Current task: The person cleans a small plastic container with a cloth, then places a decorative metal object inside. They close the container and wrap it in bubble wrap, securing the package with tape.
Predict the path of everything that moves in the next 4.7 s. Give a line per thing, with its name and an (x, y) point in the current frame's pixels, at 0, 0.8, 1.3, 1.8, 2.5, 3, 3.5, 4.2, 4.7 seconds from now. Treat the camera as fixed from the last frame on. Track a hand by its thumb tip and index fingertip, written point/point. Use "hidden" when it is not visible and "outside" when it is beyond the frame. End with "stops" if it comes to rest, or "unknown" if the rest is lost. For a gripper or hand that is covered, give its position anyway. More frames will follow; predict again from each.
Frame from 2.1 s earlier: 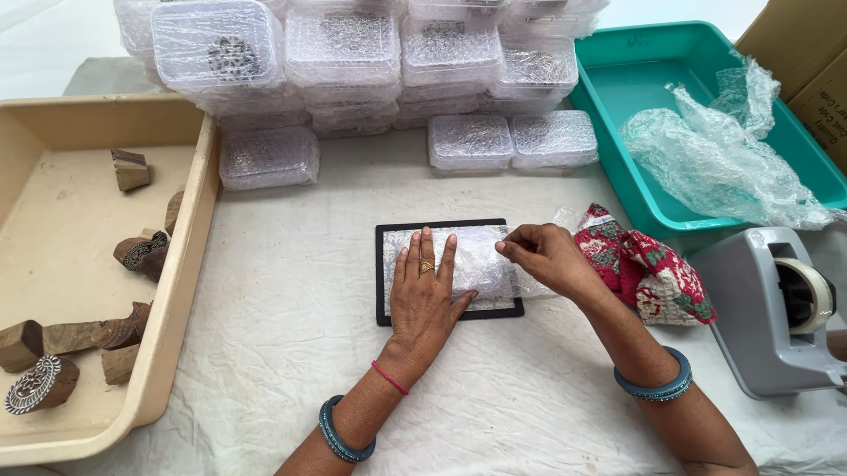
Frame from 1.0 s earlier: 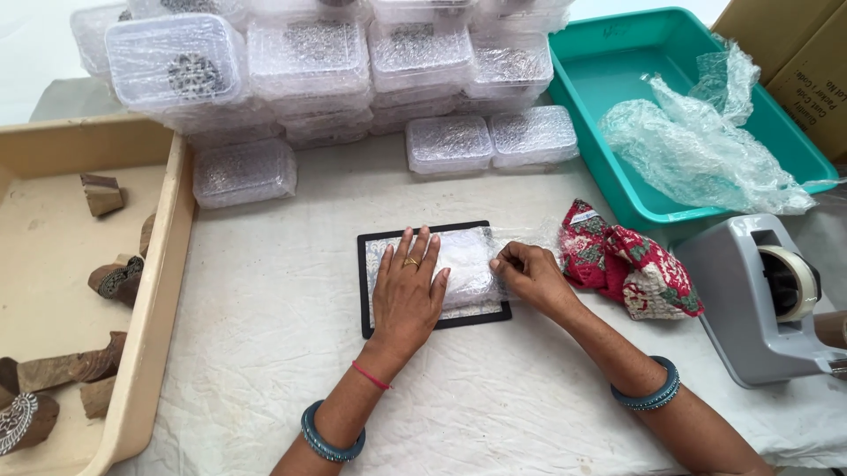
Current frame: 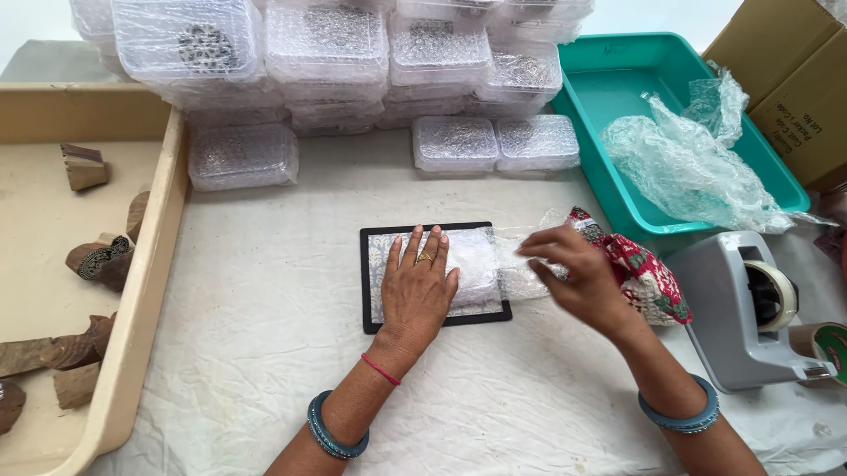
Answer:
left hand: (456, 272)/(443, 238) (456, 273)/(443, 240) (455, 273)/(442, 240) (462, 274)/(443, 239) (462, 275)/(443, 239) (463, 279)/(443, 243) (467, 276)/(486, 227) (461, 281)/(492, 240) (469, 278)/(494, 246)
right hand: (528, 267)/(519, 258) (482, 266)/(479, 253) (500, 264)/(490, 245) (504, 261)/(505, 261) (498, 259)/(509, 272) (539, 241)/(544, 242) (494, 256)/(491, 218) (498, 259)/(500, 251) (515, 293)/(516, 285)

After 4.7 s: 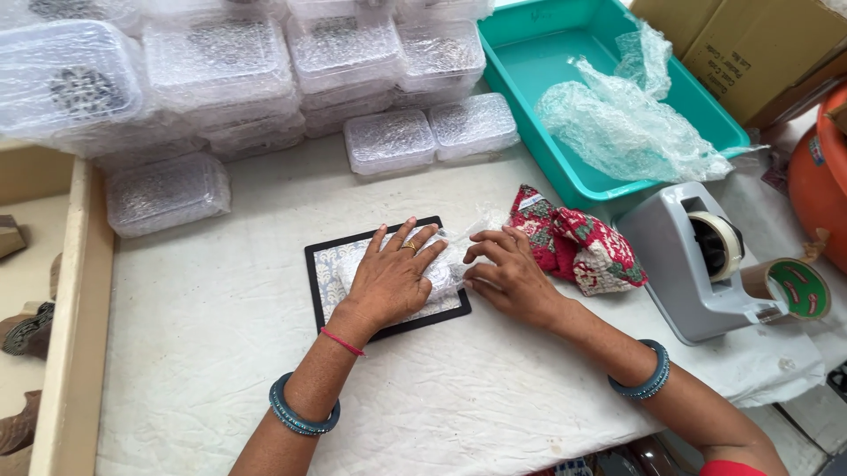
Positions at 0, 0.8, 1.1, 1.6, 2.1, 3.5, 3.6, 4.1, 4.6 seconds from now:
left hand: (421, 281)/(442, 242) (423, 282)/(440, 240) (424, 284)/(453, 243) (424, 284)/(453, 258) (424, 284)/(454, 257) (413, 279)/(429, 220) (415, 276)/(425, 233) (428, 289)/(422, 266) (435, 331)/(421, 276)
right hand: (470, 287)/(470, 279) (456, 266)/(449, 251) (456, 256)/(452, 234) (475, 219)/(476, 202) (467, 253)/(485, 226) (465, 248)/(459, 227) (464, 247)/(458, 225) (446, 246)/(436, 215) (420, 240)/(420, 216)

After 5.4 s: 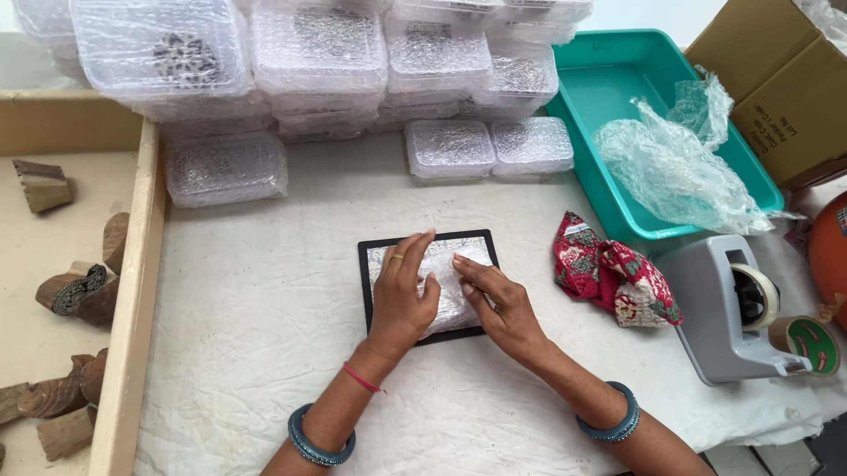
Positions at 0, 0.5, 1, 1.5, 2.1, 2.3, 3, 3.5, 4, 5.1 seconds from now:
left hand: (430, 278)/(431, 229) (449, 262)/(462, 253) (444, 300)/(443, 266) (463, 318)/(457, 282) (471, 330)/(450, 285) (472, 333)/(451, 291) (465, 329)/(447, 296) (469, 337)/(458, 292) (457, 325)/(442, 286) (467, 338)/(447, 294)
right hand: (463, 288)/(454, 260) (462, 295)/(480, 249) (454, 317)/(452, 285) (503, 276)/(499, 264) (463, 306)/(455, 285) (469, 278)/(457, 260) (441, 264)/(447, 265) (445, 249)/(438, 224) (464, 313)/(446, 273) (458, 316)/(446, 276)

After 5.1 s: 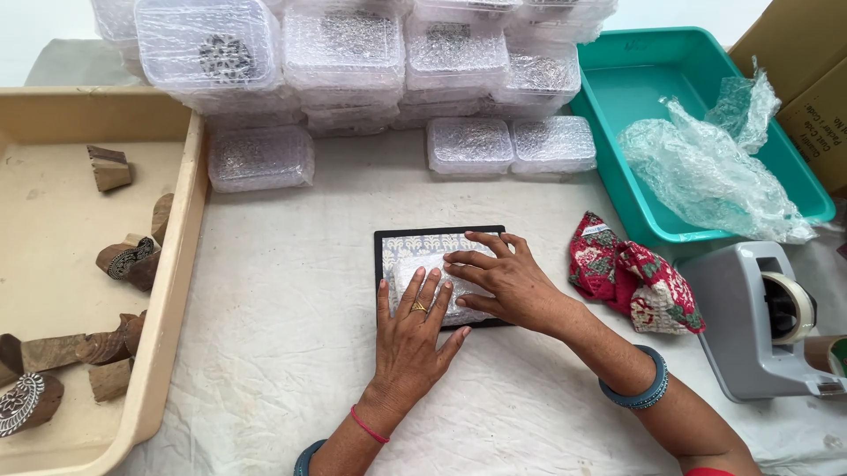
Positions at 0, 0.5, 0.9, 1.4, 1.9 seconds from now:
small plastic container in bubble wrap: (446, 284) (447, 286) (447, 279) (450, 263) (446, 266)
left hand: (468, 330)/(450, 286) (458, 337)/(456, 290) (448, 318)/(459, 283) (449, 299)/(458, 266) (447, 299)/(454, 267)
right hand: (461, 308)/(451, 269) (468, 309)/(460, 256) (481, 316)/(469, 240) (464, 286)/(454, 243) (461, 284)/(453, 240)

